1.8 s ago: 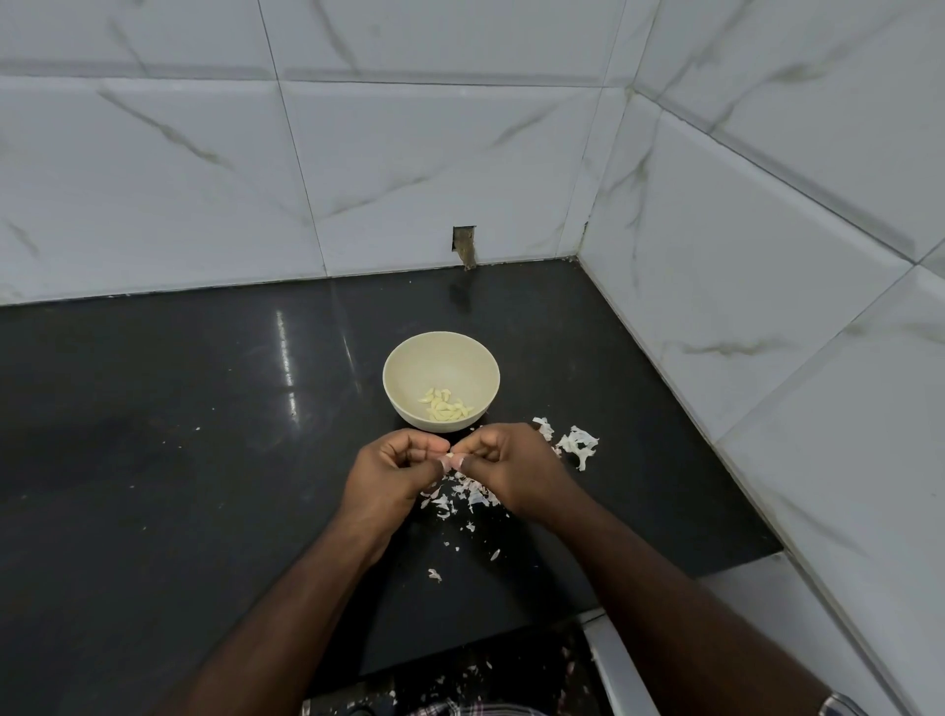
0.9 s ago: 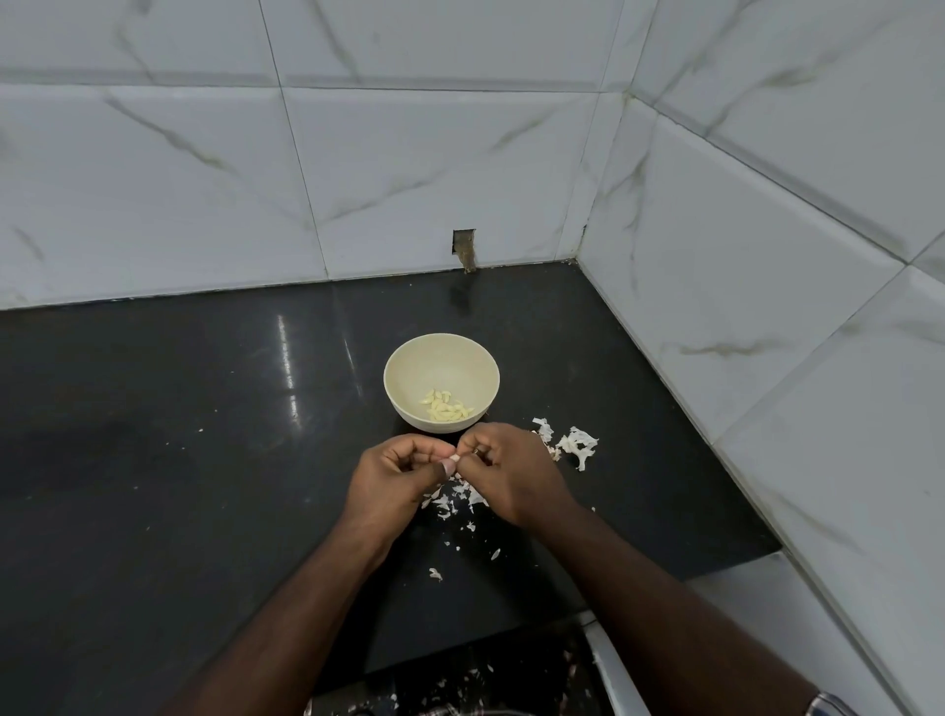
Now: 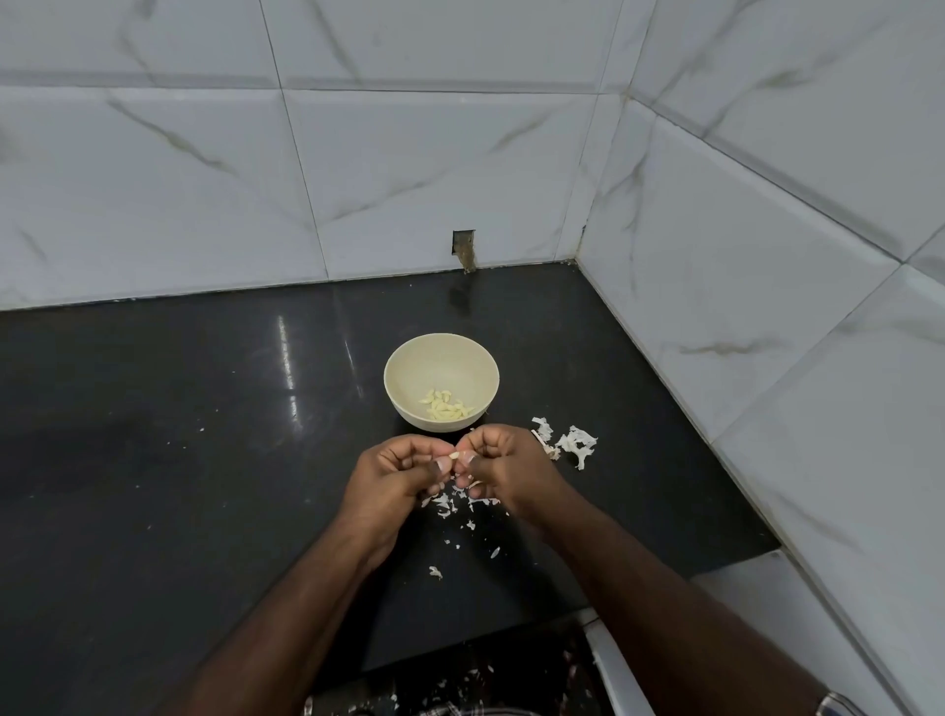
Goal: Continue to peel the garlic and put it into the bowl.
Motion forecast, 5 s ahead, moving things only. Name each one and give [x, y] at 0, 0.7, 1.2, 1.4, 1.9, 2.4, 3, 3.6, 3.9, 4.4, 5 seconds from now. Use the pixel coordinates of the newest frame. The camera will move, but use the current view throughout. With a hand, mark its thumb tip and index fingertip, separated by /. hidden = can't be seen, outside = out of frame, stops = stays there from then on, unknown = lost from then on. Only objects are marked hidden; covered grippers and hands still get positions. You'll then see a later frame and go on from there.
right hand: [460, 458]/[455, 461] [446, 459]/[444, 444] [466, 453]/[462, 440] [477, 449]/[468, 448] [464, 466]/[463, 455] [467, 466]/[467, 449] [464, 454]/[459, 444] [454, 456]/[449, 444] [459, 458]/[454, 452] [460, 460]/[460, 447] [455, 458]/[451, 448]

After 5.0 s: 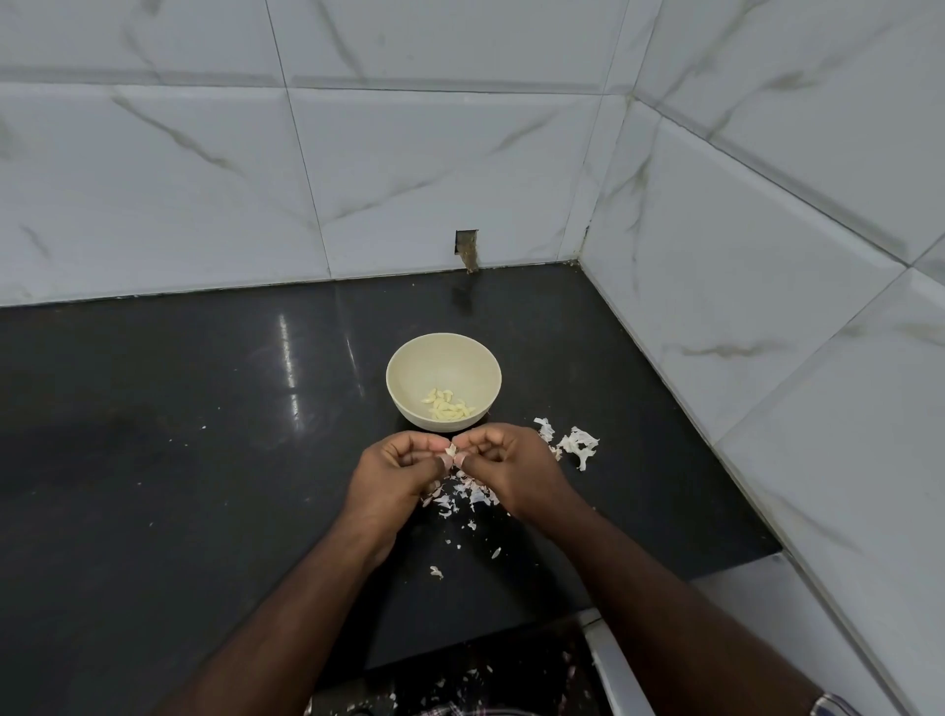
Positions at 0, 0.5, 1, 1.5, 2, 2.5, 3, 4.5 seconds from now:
small garlic clove: [452, 450] [448, 455] [431, 454] [437, 459] [467, 422] hidden hidden hidden
small garlic clove: hidden hidden hidden hidden hidden hidden [429, 490] [442, 469]
left hand: [448, 464]/[448, 451] [444, 457]/[445, 450] [431, 456]/[434, 446] [435, 464]/[434, 454] [412, 454]/[414, 450] [426, 507]/[428, 504] [415, 497]/[419, 494] [434, 467]/[444, 473]
right hand: [456, 458]/[453, 448] [463, 462]/[463, 464] [471, 459]/[469, 459] [457, 461]/[459, 438] [470, 426]/[471, 422] [453, 481]/[440, 484] [439, 482]/[445, 487] [449, 465]/[446, 458]

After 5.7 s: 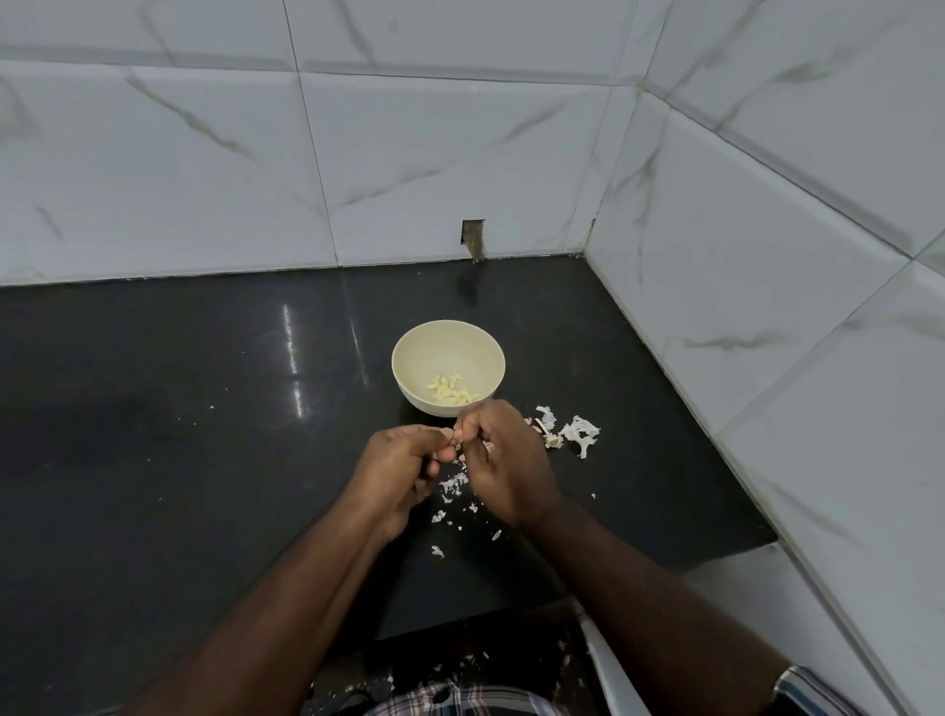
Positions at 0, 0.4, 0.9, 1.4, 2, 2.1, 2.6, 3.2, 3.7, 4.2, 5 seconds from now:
right hand: [474, 435]/[466, 433] [466, 446]/[478, 424] [484, 446]/[464, 446] [462, 428]/[470, 418] [464, 428]/[474, 416] [456, 430]/[471, 415] [463, 434]/[474, 421] [471, 433]/[477, 425] [462, 439]/[471, 427] [465, 447]/[482, 429] [463, 438]/[463, 436]

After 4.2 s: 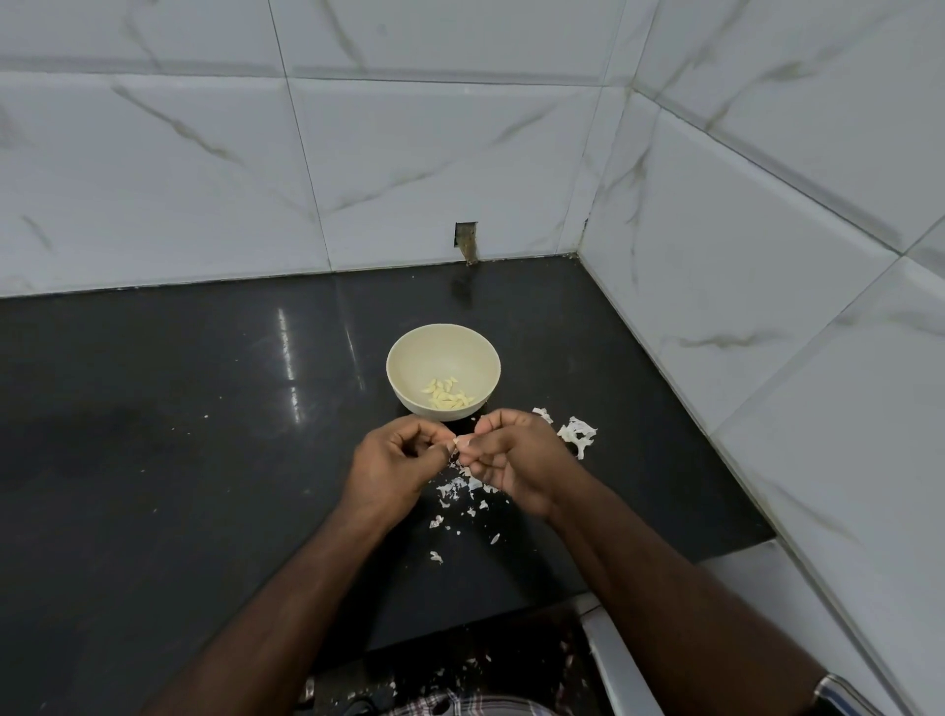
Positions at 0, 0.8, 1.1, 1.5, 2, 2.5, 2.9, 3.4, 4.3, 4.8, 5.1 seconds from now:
small garlic clove: [459, 440] [449, 450] [447, 446] [453, 439] [452, 443] [447, 437] [447, 435] [450, 443] [430, 432] [435, 439] [460, 402]
left hand: [451, 447]/[454, 443] [440, 458]/[448, 456] [443, 453]/[448, 450] [447, 445]/[449, 452] [448, 448]/[453, 458] [441, 445]/[447, 444] [439, 443]/[447, 442] [443, 445]/[448, 442] [431, 439]/[434, 425] [434, 443]/[431, 434] [416, 434]/[423, 425]
right hand: [461, 451]/[478, 433] [459, 443]/[459, 441] [448, 448]/[458, 433] [460, 437]/[467, 424] [458, 444]/[442, 421] [462, 441]/[463, 420] [465, 428]/[464, 417] [458, 450]/[452, 424] [469, 427]/[458, 414] [441, 446]/[438, 444] [467, 401]/[472, 403]

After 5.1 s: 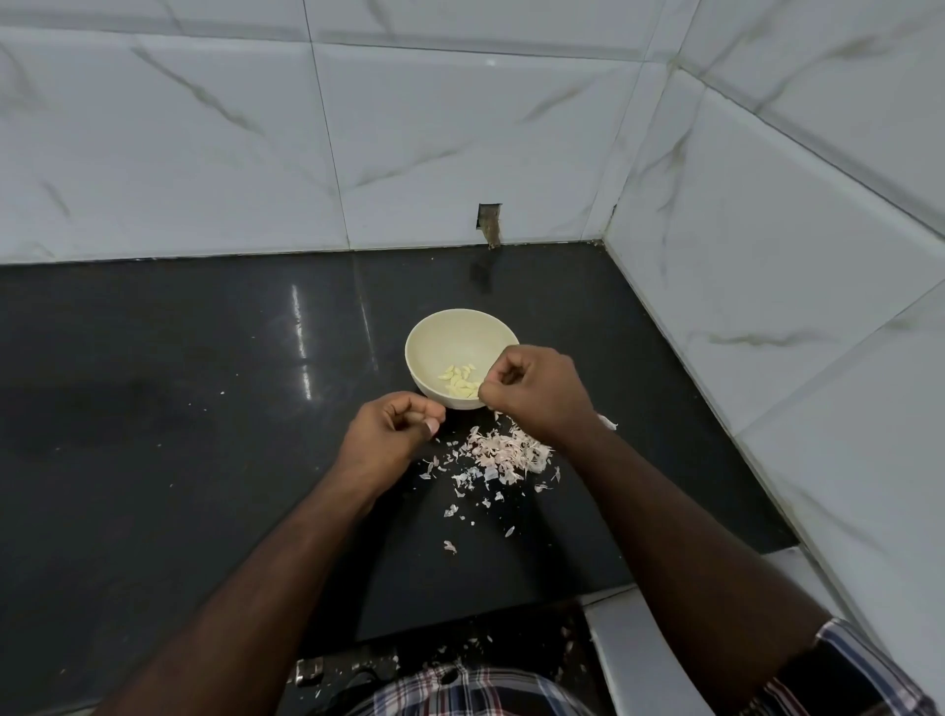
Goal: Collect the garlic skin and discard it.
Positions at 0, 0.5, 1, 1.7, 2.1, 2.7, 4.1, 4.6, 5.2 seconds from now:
pile of papery garlic skins: [505, 452] [505, 452] [505, 452] [505, 452] [532, 455] [526, 448] [509, 452] [501, 446] [488, 445]
left hand: [434, 422]/[442, 414] [423, 444]/[433, 435] [404, 469]/[421, 450] [423, 463]/[425, 425] [449, 444]/[457, 401] [501, 447]/[500, 439] [438, 429]/[464, 407] [433, 420]/[456, 372] [447, 429]/[466, 408]
right hand: [489, 392]/[494, 394] [504, 361]/[489, 352] [441, 554]/[430, 540] [512, 450]/[499, 438] [536, 434]/[545, 414] [528, 449]/[516, 435] [510, 447]/[497, 422] [492, 412]/[492, 381] [499, 431]/[494, 398]

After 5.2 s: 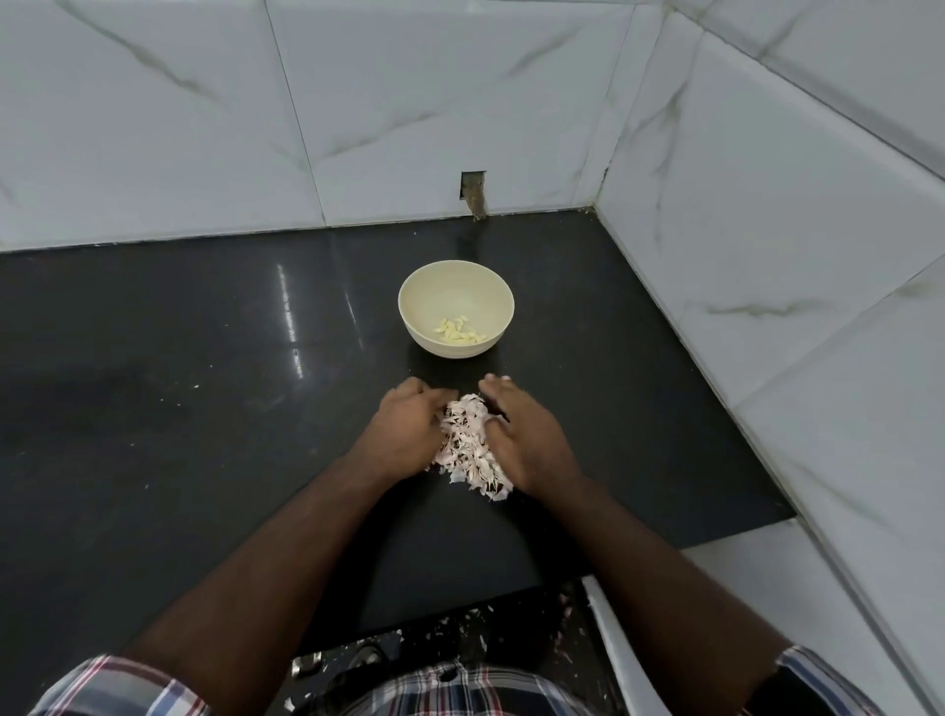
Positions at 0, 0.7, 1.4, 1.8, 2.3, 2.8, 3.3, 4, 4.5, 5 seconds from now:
pile of papery garlic skins: [471, 443] [469, 440] [455, 435] [454, 438] [451, 436] [463, 420] [409, 426] [419, 422] [424, 422] [382, 394]
left hand: [435, 415]/[455, 392] [446, 480]/[436, 417] [410, 421]/[427, 395] [405, 403]/[417, 391] [429, 433]/[429, 406] [408, 400]/[424, 397] [421, 399]/[450, 391] [421, 389]/[446, 382] [435, 391]/[452, 380] [371, 390]/[397, 372]
right hand: [489, 416]/[483, 380] [493, 491]/[512, 420] [456, 465]/[447, 423] [481, 435]/[446, 390] [442, 464]/[445, 409] [468, 424]/[454, 414] [414, 424]/[398, 418] [426, 395]/[389, 391] [428, 373]/[396, 362] [469, 496]/[451, 491]

